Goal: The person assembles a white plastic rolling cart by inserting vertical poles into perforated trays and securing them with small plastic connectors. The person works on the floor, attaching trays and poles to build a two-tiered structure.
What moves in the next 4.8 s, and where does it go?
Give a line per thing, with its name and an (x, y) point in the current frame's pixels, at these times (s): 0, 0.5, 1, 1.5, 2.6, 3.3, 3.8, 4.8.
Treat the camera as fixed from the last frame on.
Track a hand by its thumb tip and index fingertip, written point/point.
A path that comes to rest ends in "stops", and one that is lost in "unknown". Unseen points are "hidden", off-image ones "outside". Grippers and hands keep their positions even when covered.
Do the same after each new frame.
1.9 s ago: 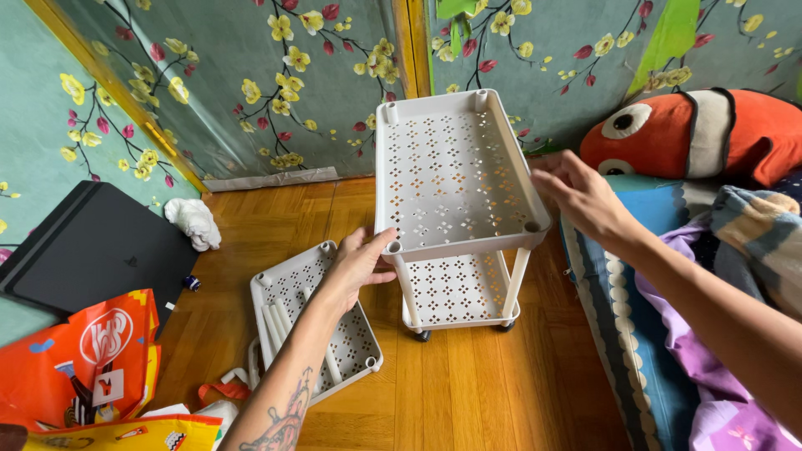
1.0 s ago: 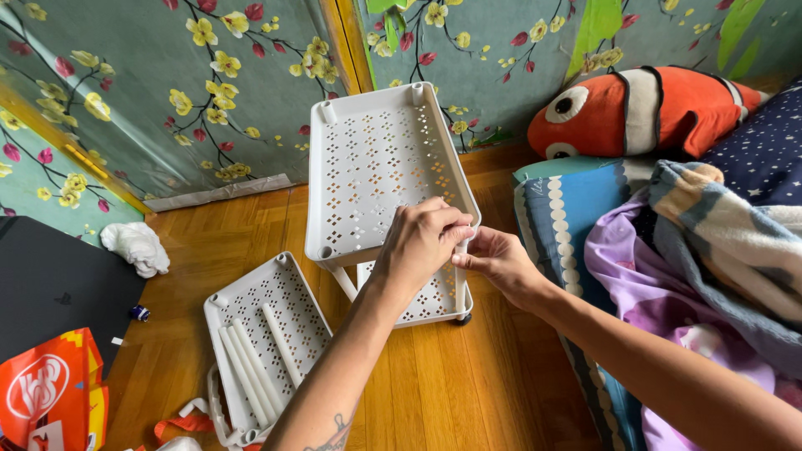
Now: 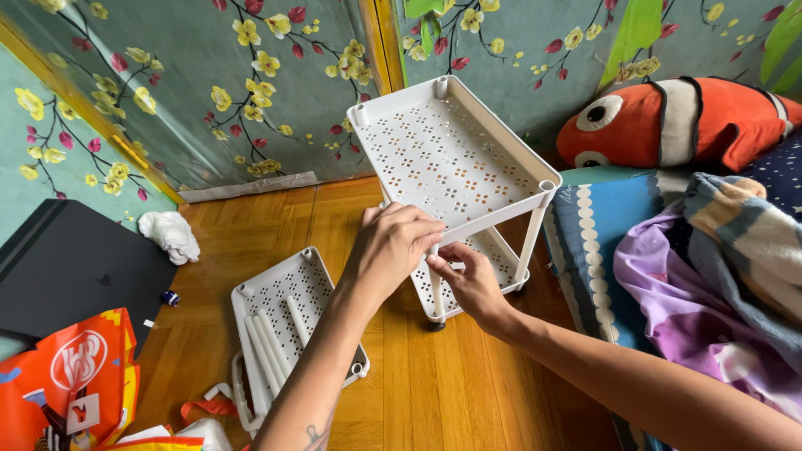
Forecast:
white two-tier rolling cart: (456, 198) (449, 198) (426, 200) (431, 196) (421, 200) (411, 202) (438, 195) (440, 190)
left hand: (437, 239)/(441, 227) (433, 234)/(434, 230) (503, 225)/(499, 214) (473, 217)/(476, 209) (376, 232)/(388, 232) (493, 226)/(496, 217) (409, 237)/(409, 231) (408, 229)/(408, 222)
right hand: (428, 259)/(430, 256) (445, 264)/(448, 256) (486, 253)/(484, 254) (491, 244)/(494, 231) (490, 246)/(515, 229) (473, 260)/(471, 255) (415, 286)/(418, 273) (490, 300)/(493, 302)

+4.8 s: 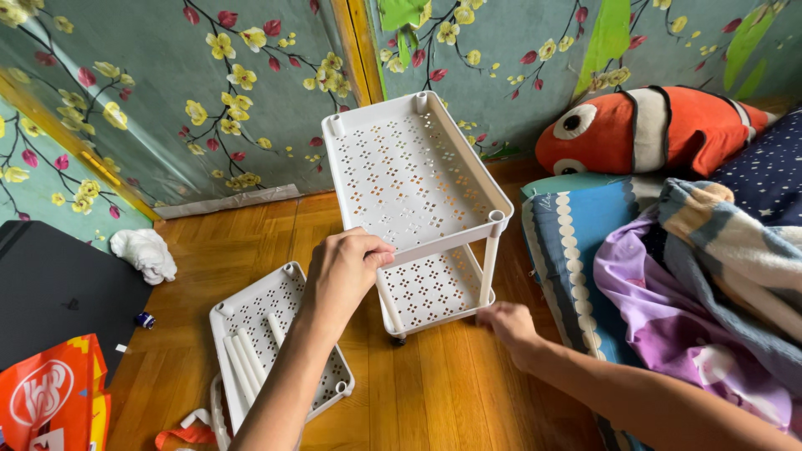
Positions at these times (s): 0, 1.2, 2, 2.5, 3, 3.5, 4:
white two-tier rolling cart: (420, 213) (409, 209) (413, 212) (393, 216) (390, 220) (382, 215) (411, 216)
left hand: (388, 254)/(388, 246) (422, 249)/(415, 221) (373, 248)/(368, 240) (468, 231)/(464, 224) (457, 233)/(457, 230) (324, 262)/(322, 237) (386, 274)/(376, 258)
right hand: (476, 319)/(479, 321) (466, 242)/(474, 236) (423, 281)/(430, 271) (457, 256)/(453, 249) (450, 258)/(452, 252) (381, 290)/(387, 275) (378, 282)/(381, 278)

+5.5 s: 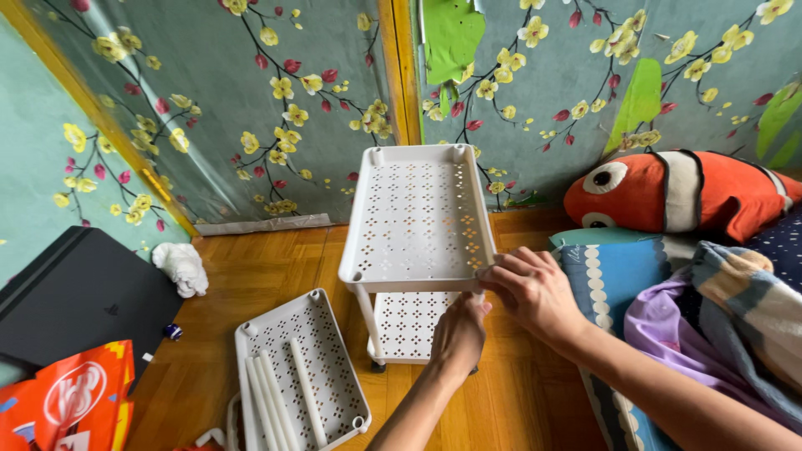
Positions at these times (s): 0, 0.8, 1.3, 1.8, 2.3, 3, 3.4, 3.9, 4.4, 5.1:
white two-tier rolling cart: (419, 253) (434, 244) (450, 261) (434, 249) (445, 243) (467, 241) (474, 241) (479, 239) stops
left hand: (485, 301)/(481, 286) (387, 302)/(396, 313) (436, 336)/(435, 331) (328, 271)/(301, 227) (372, 294)/(342, 242) (445, 312)/(425, 290) (415, 268)/(421, 270) (429, 277)/(426, 272) (567, 286)/(539, 258) (523, 288)/(510, 281)
right hand: (487, 287)/(486, 279) (384, 297)/(367, 277) (431, 326)/(437, 309) (534, 262)/(517, 249) (435, 281)/(420, 233) (556, 208)/(534, 206) (417, 249)/(411, 229) (417, 251)/(414, 243) (540, 259)/(538, 244) (543, 266)/(543, 260)

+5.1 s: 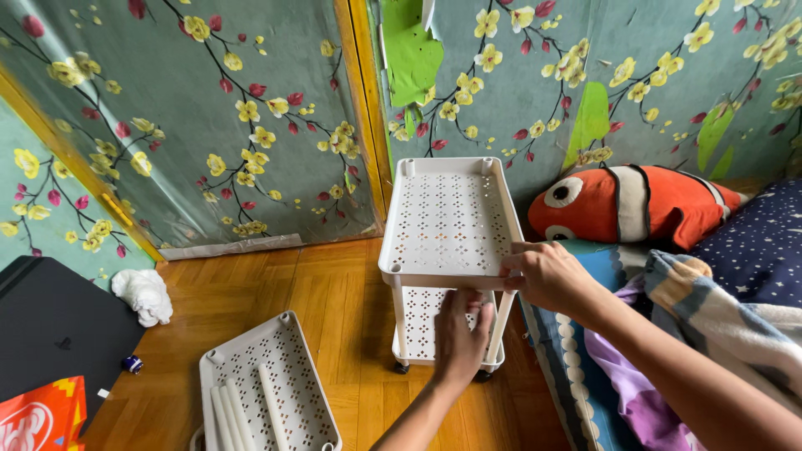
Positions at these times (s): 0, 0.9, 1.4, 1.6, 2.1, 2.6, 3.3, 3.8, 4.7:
left hand: (490, 306)/(478, 300) (410, 298)/(403, 306) (509, 311)/(487, 290) (519, 297)/(505, 294) (515, 298)/(506, 298) (468, 301)/(446, 295) (407, 296)/(403, 306) (474, 273)/(472, 254) (450, 270)/(450, 254)
right hand: (507, 283)/(506, 278) (395, 279)/(393, 279) (516, 277)/(509, 268) (507, 272)/(506, 266) (506, 276)/(508, 271) (473, 288)/(460, 243) (388, 273)/(382, 267) (492, 314)/(516, 299) (494, 311)/(519, 298)

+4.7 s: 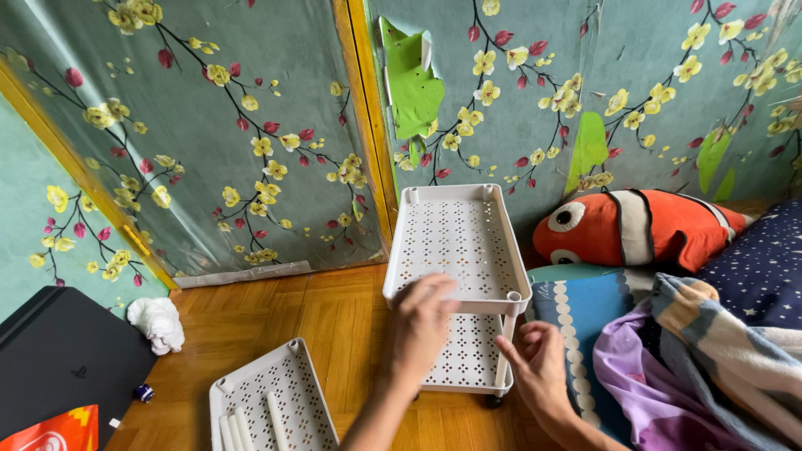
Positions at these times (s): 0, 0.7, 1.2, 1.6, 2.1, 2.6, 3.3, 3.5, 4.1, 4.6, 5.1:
white two-tier rolling cart: (455, 286) (458, 289) (427, 294) (429, 287) (435, 293) (475, 281) (474, 283) (463, 289) (428, 294) (429, 300) (422, 302)
left hand: (454, 300)/(454, 284) (403, 304)/(411, 296) (418, 315)/(433, 297) (476, 315)/(479, 305) (488, 315)/(488, 305) (428, 306)/(421, 293) (433, 299)/(436, 299) (418, 306)/(416, 302) (493, 326)/(487, 313) (492, 331)/(485, 320) (382, 305)/(378, 308)
right hand: (498, 341)/(522, 328) (408, 342)/(411, 339) (482, 358)/(498, 339) (463, 348)/(465, 343) (470, 352)/(474, 347) (482, 345)/(502, 332) (424, 335)/(436, 329) (444, 353)/(461, 329) (475, 356)/(474, 352) (471, 361)/(478, 361) (436, 410)/(433, 385)

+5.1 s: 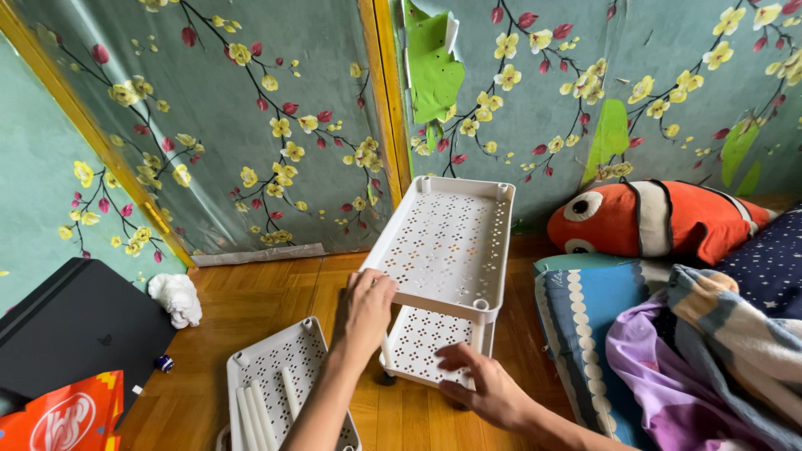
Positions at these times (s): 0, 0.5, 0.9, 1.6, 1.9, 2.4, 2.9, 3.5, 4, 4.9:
white two-tier rolling cart: (437, 281) (482, 274) (477, 277) (438, 282) (413, 281) (481, 270) (476, 264) (437, 266) (435, 273) (435, 273)
left hand: (398, 282)/(394, 285) (459, 305)/(465, 299) (444, 300)/(451, 297) (515, 307)/(507, 303) (481, 306)/(476, 297) (396, 282)/(409, 260) (433, 272)/(448, 269) (528, 286)/(524, 280) (487, 286)/(482, 265) (317, 384)/(310, 378)
right hand: (449, 384)/(446, 361) (454, 342)/(464, 346) (461, 344)/(469, 335) (500, 342)/(505, 341) (469, 356)/(473, 341) (544, 307)/(584, 287) (555, 276)/(582, 274) (505, 314)/(507, 309) (501, 341)/(514, 328) (386, 392)/(385, 386)

